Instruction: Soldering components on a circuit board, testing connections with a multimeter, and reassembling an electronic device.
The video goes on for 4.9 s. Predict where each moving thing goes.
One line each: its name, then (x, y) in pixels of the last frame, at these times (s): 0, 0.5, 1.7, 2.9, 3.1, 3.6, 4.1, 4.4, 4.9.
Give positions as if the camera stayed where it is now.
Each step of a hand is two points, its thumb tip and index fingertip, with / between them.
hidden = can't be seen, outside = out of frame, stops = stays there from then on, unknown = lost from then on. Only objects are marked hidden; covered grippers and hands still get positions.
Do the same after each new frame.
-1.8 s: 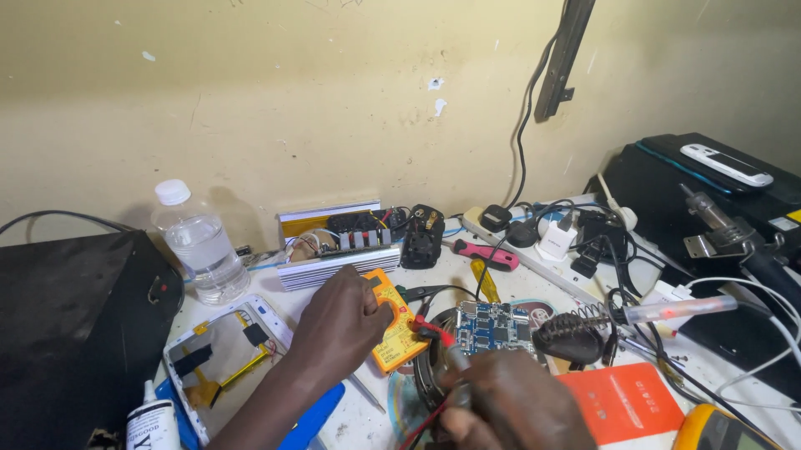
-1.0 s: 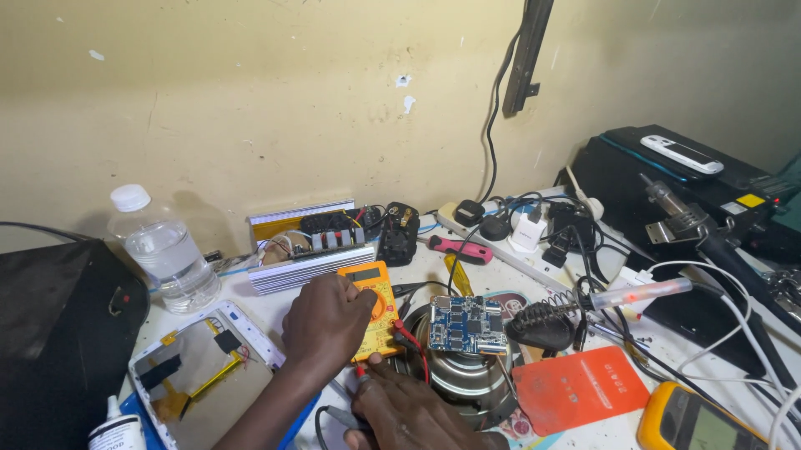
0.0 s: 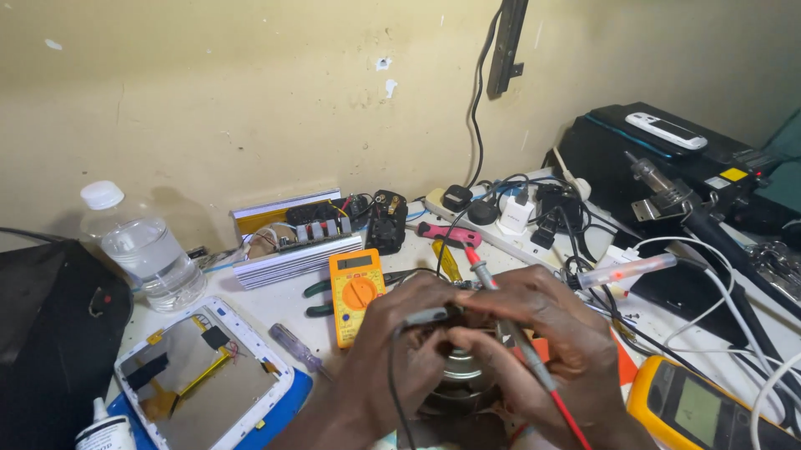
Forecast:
blue circuit board: (458, 308) (458, 308) (458, 308) (445, 324) (447, 324) (446, 329) (444, 324) (445, 324) (447, 318)
grey test probe with red lead: (513, 328) (531, 351) (558, 354) (511, 311) (507, 304) (504, 310) (508, 310) (508, 310) (515, 305)
grey test probe with black lead: (425, 318) (379, 298) (382, 304) (378, 316) (376, 317) (373, 319) (358, 306) (354, 308) (349, 310)
left hand: (463, 321)/(477, 308) (435, 292)/(440, 273) (432, 300)/(436, 284) (419, 313)/(425, 305) (420, 312)/(426, 304) (420, 314)/(431, 306) (401, 298)/(417, 290) (396, 298)/(413, 289) (390, 298)/(405, 292)
right hand: (468, 326)/(472, 297) (497, 323)/(500, 303) (515, 314)/(512, 303) (485, 341)/(458, 290) (480, 347)/(455, 280) (472, 341)/(455, 285) (470, 337)/(460, 285) (470, 338)/(465, 286) (472, 334)/(469, 288)

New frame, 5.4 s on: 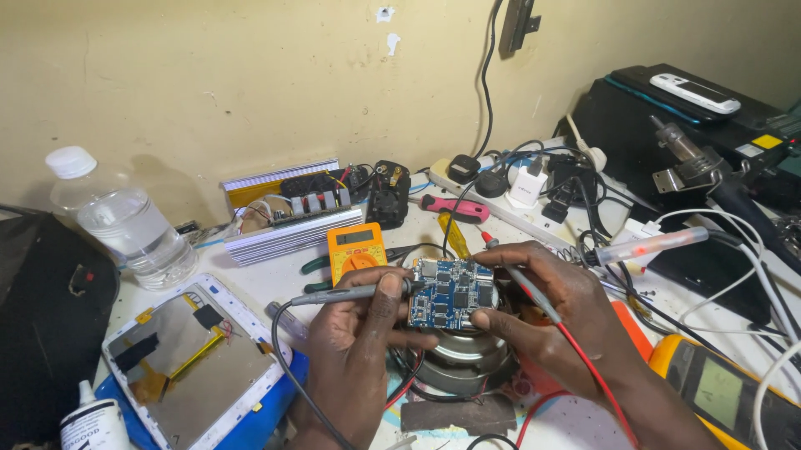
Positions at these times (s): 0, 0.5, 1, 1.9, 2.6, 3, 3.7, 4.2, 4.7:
blue circuit board: (452, 295) (457, 283) (457, 285) (477, 305) (468, 292) (449, 276) (460, 285) (459, 290) (458, 299)
grey test probe with red lead: (526, 283) (556, 270) (548, 287) (574, 265) (546, 277) (544, 275) (531, 274) (533, 278) (528, 282)
grey test probe with black lead: (347, 294) (362, 300) (361, 301) (346, 306) (371, 292) (359, 290) (368, 292) (354, 293) (359, 282)
left hand: (393, 277)/(409, 272) (408, 291)/(419, 278) (409, 290)/(419, 278) (396, 307)/(428, 325) (408, 277)/(443, 291) (392, 272)/(427, 280) (402, 275)/(437, 285) (389, 270)/(422, 261) (406, 271)/(420, 257)
right hand: (477, 315)/(478, 262) (516, 273)/(498, 250) (500, 281)/(495, 262) (531, 296)/(529, 245) (492, 296)/(495, 257) (523, 301)/(493, 253) (485, 315)/(483, 242) (484, 322)/(487, 253) (482, 329)/(481, 259)

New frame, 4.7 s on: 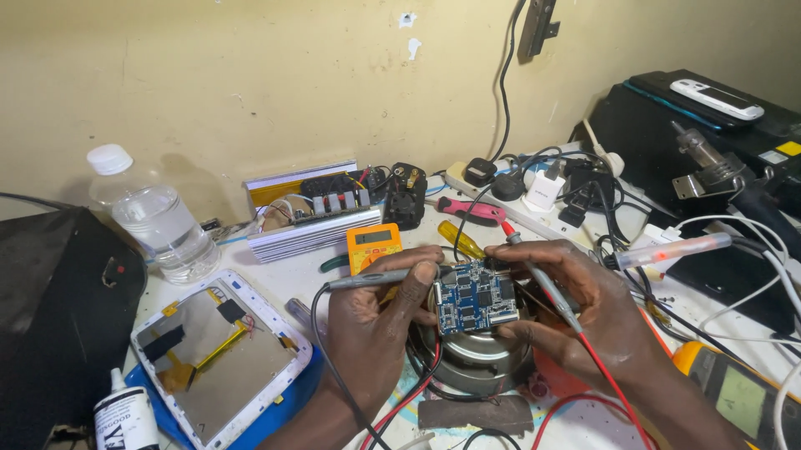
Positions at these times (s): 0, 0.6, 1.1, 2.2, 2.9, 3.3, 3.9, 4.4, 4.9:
grey test probe with red lead: (546, 283) (549, 277) (616, 282) (571, 318) stops
grey test probe with black lead: (379, 279) (383, 280) (383, 285) (408, 319) (396, 315) (401, 321) stops
left hand: (426, 269)/(439, 256) (430, 270)/(445, 261) (430, 276)/(443, 262) (451, 303)/(458, 284) (442, 303)/(451, 285) (446, 305)/(452, 287) (451, 304)/(458, 287) stops
right hand: (499, 328)/(499, 259) (506, 324)/(498, 244) (557, 272)/(546, 265) (508, 302)/(523, 305) (505, 300)/(524, 310) (501, 302)/(525, 312) (507, 305)/(525, 308) stops

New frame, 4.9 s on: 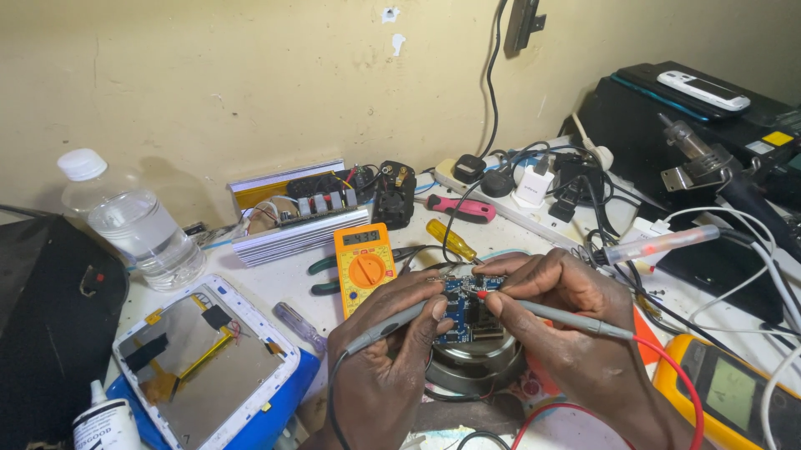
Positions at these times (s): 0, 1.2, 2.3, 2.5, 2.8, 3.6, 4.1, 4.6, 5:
blue circuit board: (467, 309) (467, 309) (467, 309) (467, 309) (465, 308) (465, 274) (459, 292) stops
grey test probe with red lead: (557, 315) (563, 314) (554, 314) (555, 311) (575, 295) (586, 285) (566, 296) (566, 303) (572, 298)
grey test probe with black lead: (389, 326) (388, 320) (391, 320) (390, 322) (386, 313) (374, 304) (406, 337) (424, 374) (410, 346)
left hand: (438, 307)/(445, 287) (434, 303)/(443, 284) (435, 302)/(444, 285) (435, 304)/(444, 284) (434, 299)/(442, 280) (434, 285)/(442, 267) (465, 317)/(460, 282) (475, 348)/(474, 326) (471, 319)/(469, 288)
right hand: (492, 298)/(508, 304) (500, 299)/(517, 300) (491, 299)/(506, 300) (491, 298)/(505, 301) (511, 273)/(507, 271) (496, 295)/(523, 246) (491, 287)/(501, 260) (490, 288)/(499, 266) (496, 284)/(508, 263)

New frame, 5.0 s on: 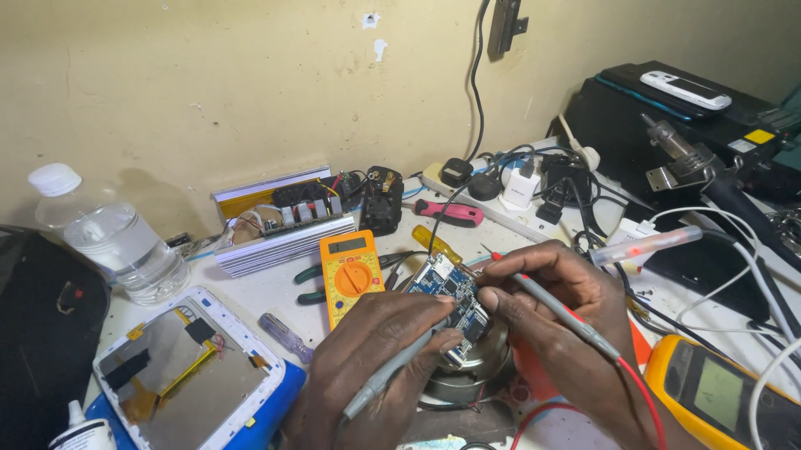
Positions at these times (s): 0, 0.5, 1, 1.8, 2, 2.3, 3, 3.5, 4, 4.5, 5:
blue circuit board: (449, 306) (449, 301) (445, 298) (437, 300) (437, 297) (440, 290) (431, 291) stops
grey test probe with red lead: (558, 309) (561, 311) (558, 304) (562, 294) (568, 285) (578, 278) (557, 290) (554, 291) stops
grey test probe with black lead: (392, 366) (394, 356) (397, 354) (387, 351) (384, 346) (382, 342) (386, 344) (390, 354) (391, 357) stops
left hand: (454, 336)/(451, 304) (452, 328)/(453, 299) (446, 324)/(453, 295) (440, 320)/(446, 298) stops
right hand: (482, 296)/(493, 274) (480, 297)/(492, 277) (493, 286)/(484, 271) (496, 289)/(486, 282) (497, 281)/(485, 280) (504, 281)/(488, 276) (490, 294)/(480, 287) (487, 295)/(477, 285) (480, 295)/(471, 284) stops

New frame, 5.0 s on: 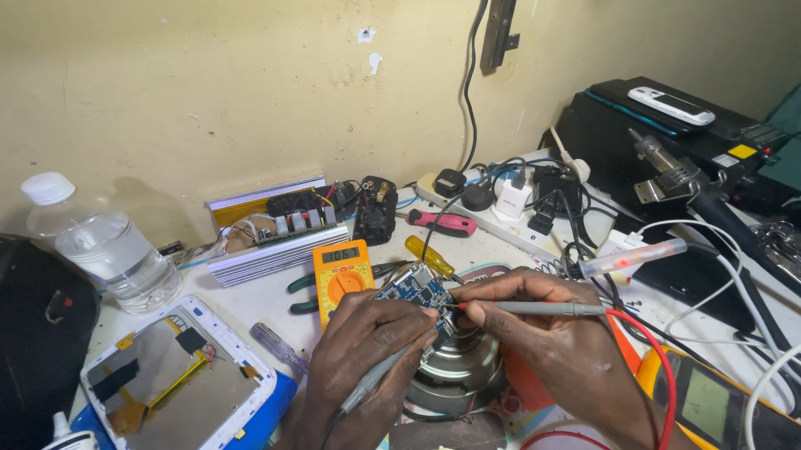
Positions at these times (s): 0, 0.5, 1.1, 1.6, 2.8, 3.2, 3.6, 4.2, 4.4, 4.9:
grey test probe with red lead: (534, 307) (535, 309) (535, 311) (535, 314) outside outside outside hidden hidden hidden
soldering iron with clear handle: (621, 260) (621, 260) (621, 260) (621, 260) (745, 255) (697, 384) outside outside (673, 385) (657, 398)
left hand: (428, 334)/(438, 316) (430, 339)/(437, 317) (430, 337)/(437, 317) (429, 330)/(432, 307) outside/(465, 434) outside/(513, 448) outside/(474, 435) outside/(502, 421) outside/(506, 413) outside/(492, 417)
right hand: (470, 309)/(462, 297) (473, 306)/(462, 296) (469, 311)/(461, 298) (471, 312)/(463, 298) outside/(784, 254) (668, 384)/(660, 368) outside/(592, 448) outside/(638, 448) (662, 372)/(633, 367) (626, 397)/(625, 403)

